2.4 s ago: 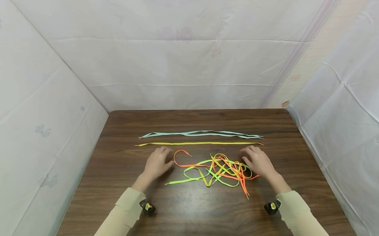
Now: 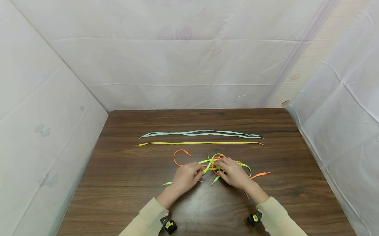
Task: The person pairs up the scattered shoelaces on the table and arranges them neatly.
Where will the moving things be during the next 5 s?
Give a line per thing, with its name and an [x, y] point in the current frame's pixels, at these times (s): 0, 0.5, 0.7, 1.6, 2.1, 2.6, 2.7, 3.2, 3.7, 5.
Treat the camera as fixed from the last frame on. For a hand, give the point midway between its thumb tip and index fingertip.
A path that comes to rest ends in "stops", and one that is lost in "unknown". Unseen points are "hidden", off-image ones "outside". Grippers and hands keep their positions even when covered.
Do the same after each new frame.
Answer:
yellow shoelace: [213, 165] [210, 167] [209, 168] [202, 167] [199, 168] [196, 166] [196, 166] [195, 165] [194, 162] [195, 156]
left hand: [199, 172] [191, 171] [188, 171] [166, 167] [155, 168] [145, 164] [143, 164] [137, 161] [134, 159] [131, 157]
right hand: [211, 170] [211, 173] [211, 171] [219, 171] [223, 172] [228, 171] [229, 170] [233, 171] [236, 169] [248, 158]

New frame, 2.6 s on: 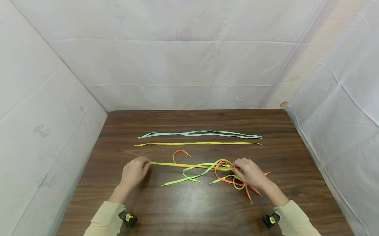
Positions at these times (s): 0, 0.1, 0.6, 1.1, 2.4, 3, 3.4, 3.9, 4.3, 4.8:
yellow shoelace: [195, 167] [195, 166] [194, 165] [194, 163] [195, 157] [195, 155] [195, 154] [198, 150] [199, 146] [199, 145]
left hand: [144, 165] [142, 164] [137, 162] [134, 159] [131, 157] [125, 155] [122, 153] [122, 151] [125, 146] [128, 144]
right hand: [227, 171] [228, 170] [232, 171] [236, 169] [247, 158] [254, 155] [260, 154] [263, 149] [262, 145] [262, 143]

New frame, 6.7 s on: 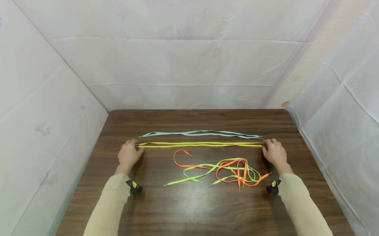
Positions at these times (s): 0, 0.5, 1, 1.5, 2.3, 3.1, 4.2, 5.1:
orange shoelace: [214, 168] [214, 168] [214, 168] [214, 168] [208, 167] [193, 166] [195, 169] [193, 166]
left hand: [134, 146] [149, 147] [168, 157] [176, 164] [176, 165] [182, 166] [167, 166] [148, 163]
right hand: [260, 145] [250, 146] [234, 149] [221, 155] [205, 164] [190, 168] [198, 173] [217, 172]

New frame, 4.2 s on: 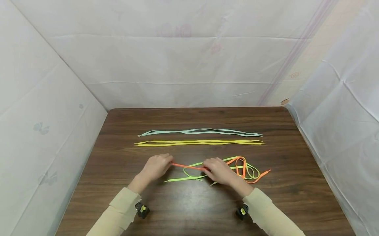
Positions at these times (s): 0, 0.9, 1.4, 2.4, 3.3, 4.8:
orange shoelace: [194, 167] [192, 165] [192, 162] [195, 160] [198, 154] [200, 152]
left hand: [167, 164] [147, 162] [137, 160] [128, 160] [127, 156] [131, 154]
right hand: [197, 171] [216, 170] [228, 167] [247, 159] [258, 152] [258, 151]

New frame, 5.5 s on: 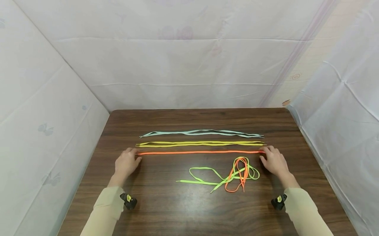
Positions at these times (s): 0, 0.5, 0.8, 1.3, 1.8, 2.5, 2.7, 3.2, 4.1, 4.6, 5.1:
orange shoelace: [238, 174] [238, 174] [238, 174] [239, 174] [240, 173] [244, 174] [244, 174] [242, 173] [240, 174] [234, 173] [223, 166]
left hand: [134, 155] [149, 157] [160, 161] [178, 166] [196, 171] [225, 187] [228, 191] [224, 189] [213, 188] [198, 186] [178, 176]
right hand: [256, 153] [246, 158] [239, 162] [240, 162] [244, 159] [250, 158] [250, 158] [249, 157] [257, 155] [262, 155] [263, 156]

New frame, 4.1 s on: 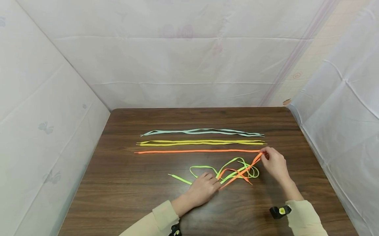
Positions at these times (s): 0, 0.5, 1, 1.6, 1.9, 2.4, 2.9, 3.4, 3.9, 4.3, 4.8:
orange shoelace: [240, 172] [234, 172] [224, 165] [215, 161] [211, 159] [206, 158] [203, 155] stops
left hand: [214, 187] [198, 185] [179, 175] [158, 166] [149, 162] [138, 159] [132, 157] stops
right hand: [258, 154] [262, 154] [263, 155] [265, 154] [265, 155] [265, 155] [266, 153] [264, 151] [263, 153] stops

